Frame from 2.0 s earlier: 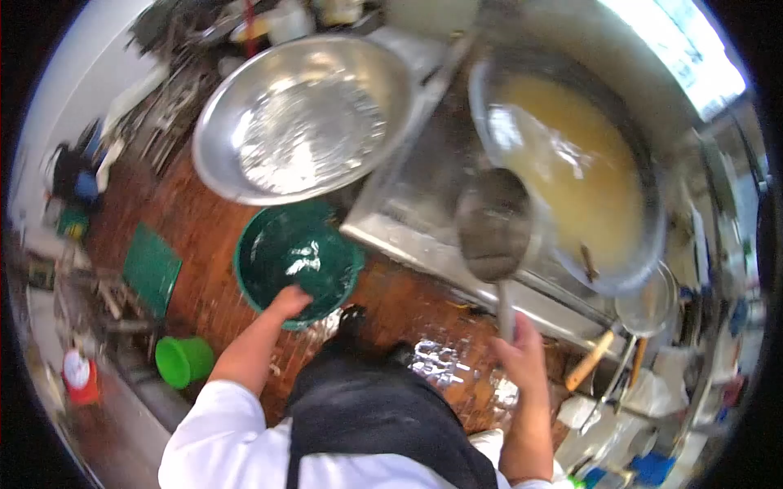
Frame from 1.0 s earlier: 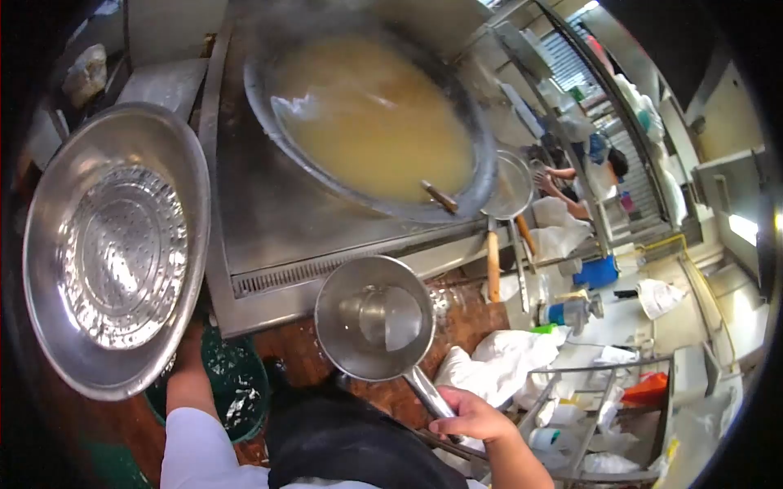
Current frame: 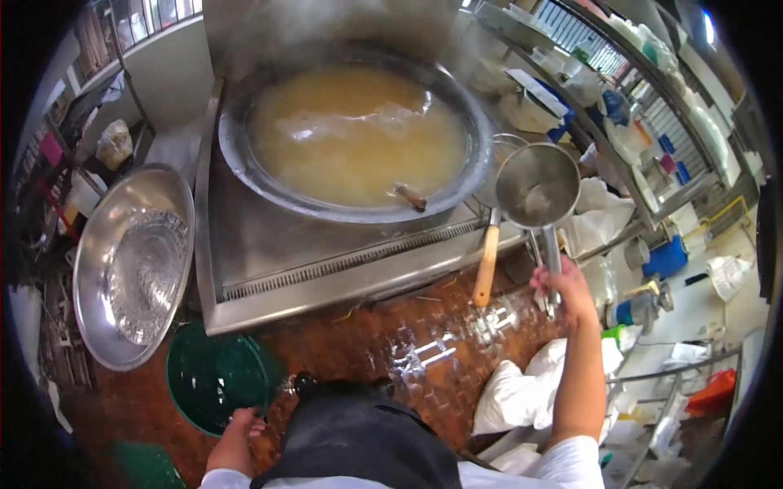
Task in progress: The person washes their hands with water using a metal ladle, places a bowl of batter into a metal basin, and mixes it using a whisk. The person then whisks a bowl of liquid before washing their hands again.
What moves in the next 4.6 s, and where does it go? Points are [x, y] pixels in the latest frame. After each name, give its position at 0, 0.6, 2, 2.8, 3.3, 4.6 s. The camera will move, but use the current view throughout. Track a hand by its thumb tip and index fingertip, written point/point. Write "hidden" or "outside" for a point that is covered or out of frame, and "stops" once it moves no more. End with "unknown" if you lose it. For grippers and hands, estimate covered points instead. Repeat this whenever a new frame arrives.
metal ladle scoop: [538, 191] [551, 199] [417, 423] [409, 422] [385, 410] [205, 408]
left hand: [255, 407]/[257, 413] [287, 388]/[279, 384] [373, 295]/[363, 260] [372, 295]/[359, 260] [366, 417]/[367, 398] [229, 421]/[253, 420]
right hand: [545, 277]/[543, 259] [556, 275]/[563, 253] [405, 468]/[406, 463] [397, 460]/[397, 461] [393, 458]/[399, 458] [237, 435]/[245, 428]

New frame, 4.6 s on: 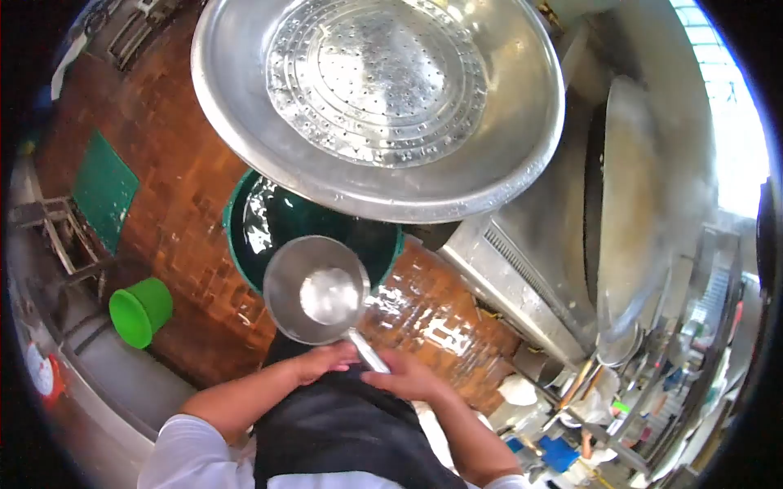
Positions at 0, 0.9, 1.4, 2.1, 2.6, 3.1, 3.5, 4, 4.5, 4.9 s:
metal ladle scoop: [318, 293] [322, 255] [331, 270] [489, 344] [616, 330] [613, 309] [615, 292] [583, 273] [620, 285] [620, 285]
left hand: [354, 345]/[368, 350] [318, 289]/[314, 276] [310, 325]/[311, 309] [429, 415]/[424, 398] [527, 357]/[520, 340] [530, 330]/[523, 313] [543, 305]/[537, 294] [508, 292]/[497, 284] [535, 205]/[525, 213] [497, 284]/[485, 286]
right hand: [367, 381]/[365, 363] [410, 340]/[413, 337] [416, 321]/[418, 315] [552, 285]/[543, 290] [555, 246]/[548, 242] [560, 268]/[549, 263] [536, 322]/[526, 319] [542, 307]/[532, 304] [535, 228]/[532, 219] [547, 274]/[550, 267]

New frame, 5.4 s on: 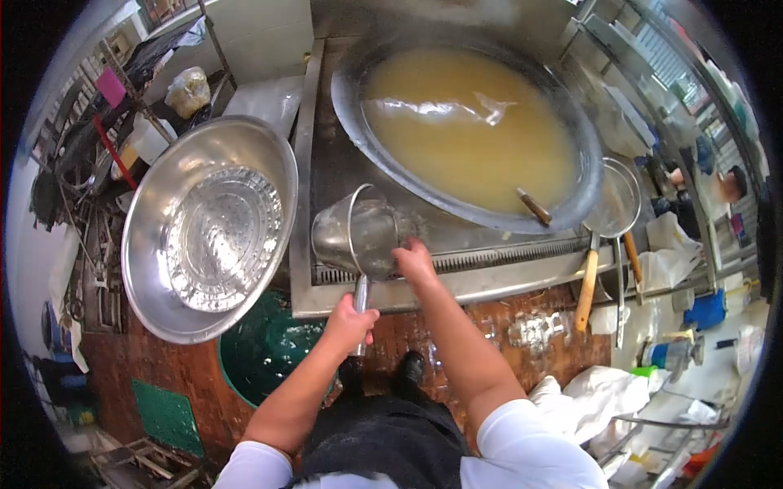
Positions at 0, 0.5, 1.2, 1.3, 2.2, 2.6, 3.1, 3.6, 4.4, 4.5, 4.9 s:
left hand: [376, 313]/[368, 306] [359, 307]/[342, 289] [334, 304]/[342, 295] [327, 308]/[329, 302] [504, 286]/[505, 258] [512, 283]/[499, 254] [516, 280]/[504, 248] [504, 285]/[497, 253] [516, 298]/[511, 260] [517, 297]/[511, 260] [510, 312]/[506, 288]
right hand: [397, 252]/[404, 236] [397, 252]/[402, 241] [454, 363]/[455, 357] [459, 373]/[461, 367] [456, 411]/[454, 409] [428, 400]/[424, 398] [440, 394]/[434, 392] [431, 394]/[427, 392] [459, 428]/[456, 429] [452, 437]/[449, 438] [482, 437]/[477, 439]

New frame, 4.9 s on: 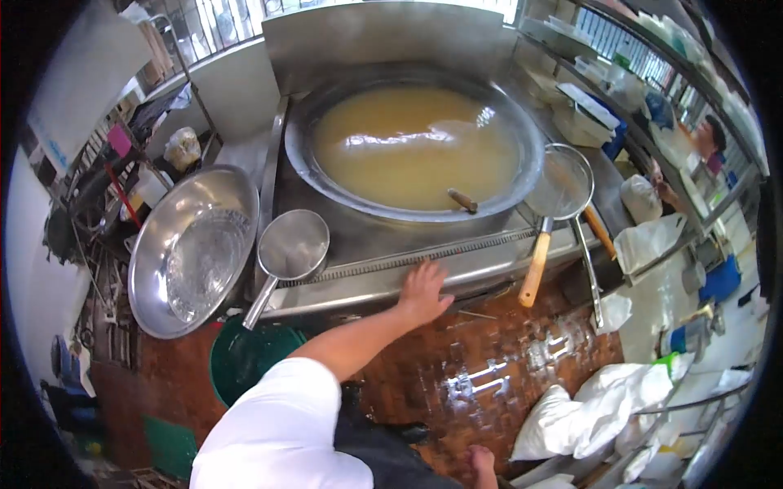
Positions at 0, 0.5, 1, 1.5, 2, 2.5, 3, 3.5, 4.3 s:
metal ladle scoop: [292, 248] [292, 248] [294, 244] [264, 306] [248, 388] [270, 368] [256, 339] [289, 269] [306, 249]
left hand: [448, 299]/[441, 277] [270, 350]/[283, 362] [280, 301]/[284, 297] [263, 396]/[267, 383] [271, 421]/[265, 420] [287, 409]/[286, 410] [261, 419]/[265, 409] [290, 348]/[293, 335] [296, 315]/[296, 306]
right hand: [471, 449]/[466, 451] [454, 423]/[452, 424] [402, 399]/[403, 399] [455, 383]/[457, 389] [400, 367]/[401, 369] [406, 382]/[410, 386] [297, 389]/[300, 387] [276, 322]/[282, 329] [305, 294]/[312, 297]

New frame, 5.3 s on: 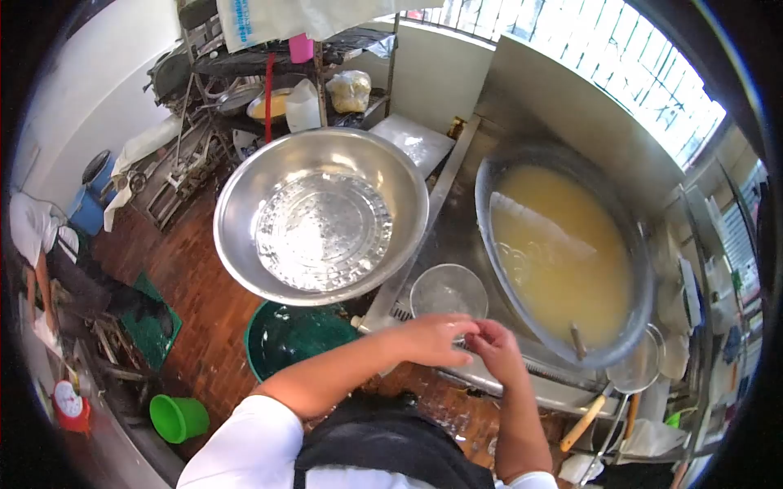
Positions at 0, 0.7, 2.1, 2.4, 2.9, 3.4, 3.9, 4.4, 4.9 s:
left hand: [470, 359]/[475, 332] [144, 482]/[90, 361] outside outside outside outside outside [432, 476]/outside [446, 475]/outside
right hand: [470, 337]/[467, 328] [445, 356]/[451, 339] [432, 376]/[437, 361] [435, 381]/[441, 366] [437, 390]/[441, 376] [430, 393]/[436, 377] [428, 394]/[435, 379] [428, 390]/[435, 374] [424, 385]/[429, 370]

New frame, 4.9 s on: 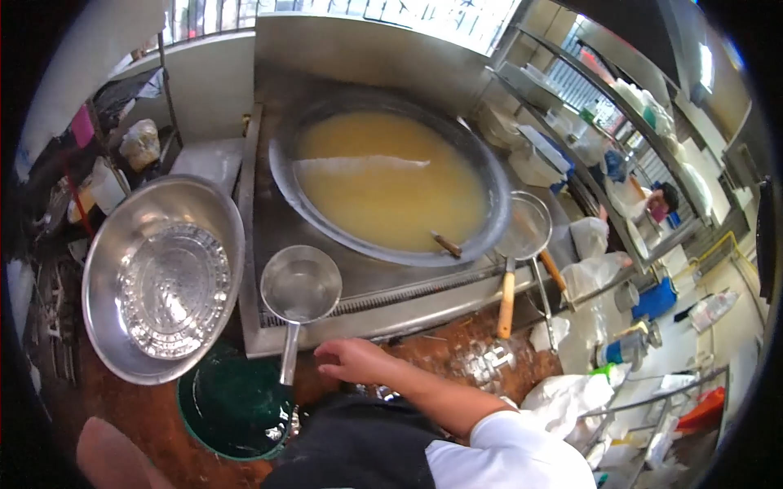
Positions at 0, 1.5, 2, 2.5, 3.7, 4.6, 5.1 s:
left hand: [313, 455]/[339, 471] [265, 283]/[281, 288] [285, 270]/[296, 283] [273, 281]/[286, 283] [294, 259]/[302, 265] [282, 296]/[283, 295] [276, 406]/[255, 395]
right hand: [321, 370]/[318, 354] [288, 277]/[296, 276] [284, 269]/[293, 279] [295, 274]/[293, 285] [286, 267]/[286, 281] [332, 288]/[326, 287] [319, 335]/[313, 334]

